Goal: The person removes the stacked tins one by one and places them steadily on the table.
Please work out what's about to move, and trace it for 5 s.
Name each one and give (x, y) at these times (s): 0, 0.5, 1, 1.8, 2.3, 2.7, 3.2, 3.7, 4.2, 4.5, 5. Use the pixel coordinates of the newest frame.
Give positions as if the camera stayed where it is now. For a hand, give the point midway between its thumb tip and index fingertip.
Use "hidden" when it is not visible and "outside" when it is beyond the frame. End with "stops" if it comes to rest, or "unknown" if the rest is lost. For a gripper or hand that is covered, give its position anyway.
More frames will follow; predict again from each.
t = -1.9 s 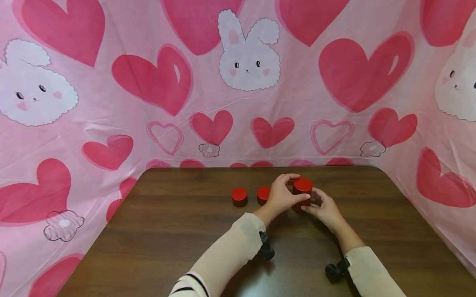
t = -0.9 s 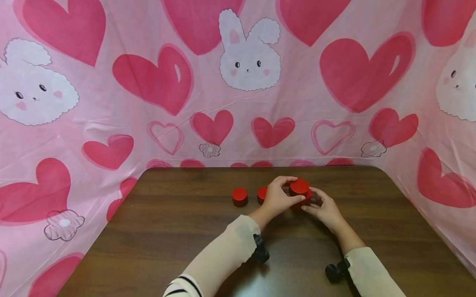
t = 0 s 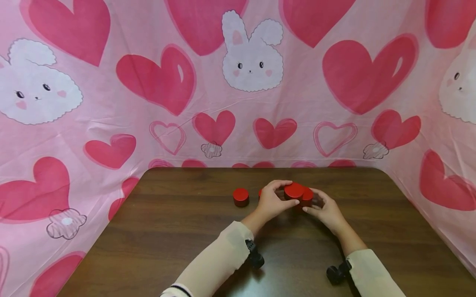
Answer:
round red tin: (294, 191) (292, 196) (287, 199) (278, 200) (269, 197) (261, 194) (252, 193) (242, 192) (234, 191) (231, 192) (225, 192)
left hand: (297, 193) (296, 198) (290, 202) (280, 202) (272, 199) (264, 196) (255, 194) (244, 193) (235, 192) (231, 193) (225, 193)

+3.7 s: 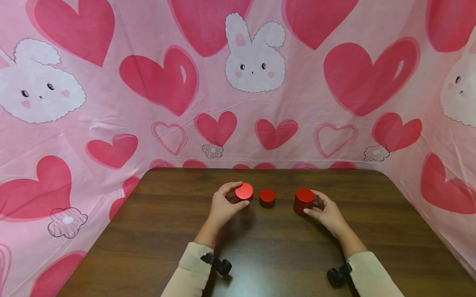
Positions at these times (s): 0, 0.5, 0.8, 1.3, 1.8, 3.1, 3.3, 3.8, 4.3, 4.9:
round red tin: (244, 192) (235, 192) (233, 192) (226, 192) (221, 194) (218, 198) stops
left hand: (246, 194) (236, 193) (232, 194) (226, 194) (221, 195) (217, 199) (217, 197) (219, 191) (225, 186) (236, 187)

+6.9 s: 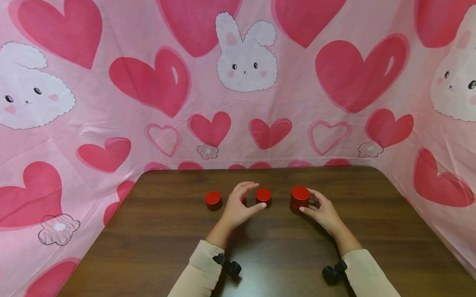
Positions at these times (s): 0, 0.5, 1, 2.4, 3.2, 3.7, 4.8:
left hand: (262, 196) (269, 196) (279, 196) (299, 197) (303, 196) (302, 196) (297, 198)

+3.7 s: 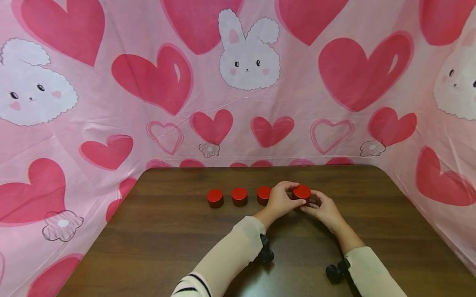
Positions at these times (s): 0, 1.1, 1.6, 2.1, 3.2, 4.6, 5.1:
round red tin: (302, 193) (296, 195) (294, 195) (288, 194) (275, 194) (253, 194) (244, 195)
left hand: (304, 194) (299, 196) (296, 196) (291, 196) (276, 196) (254, 196) (244, 197)

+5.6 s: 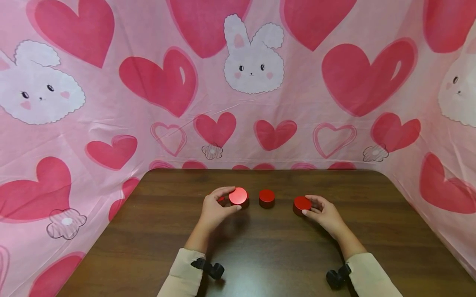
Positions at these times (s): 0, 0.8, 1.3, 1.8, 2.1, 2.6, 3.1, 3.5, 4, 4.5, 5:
round red tin: (238, 197) (223, 195) (211, 193) (199, 193) (195, 195) (194, 199) stops
round red tin: (302, 205) (302, 205) (302, 205) (302, 205) (302, 205) (302, 205) (302, 205) (302, 205) (301, 205) (297, 201) (292, 199)
left hand: (237, 198) (222, 197) (210, 194) (197, 194) (194, 196) (193, 200) stops
right hand: (306, 205) (305, 205) (306, 205) (306, 205) (305, 205) (306, 204) (305, 205) (306, 205) (305, 204) (300, 200) (295, 199)

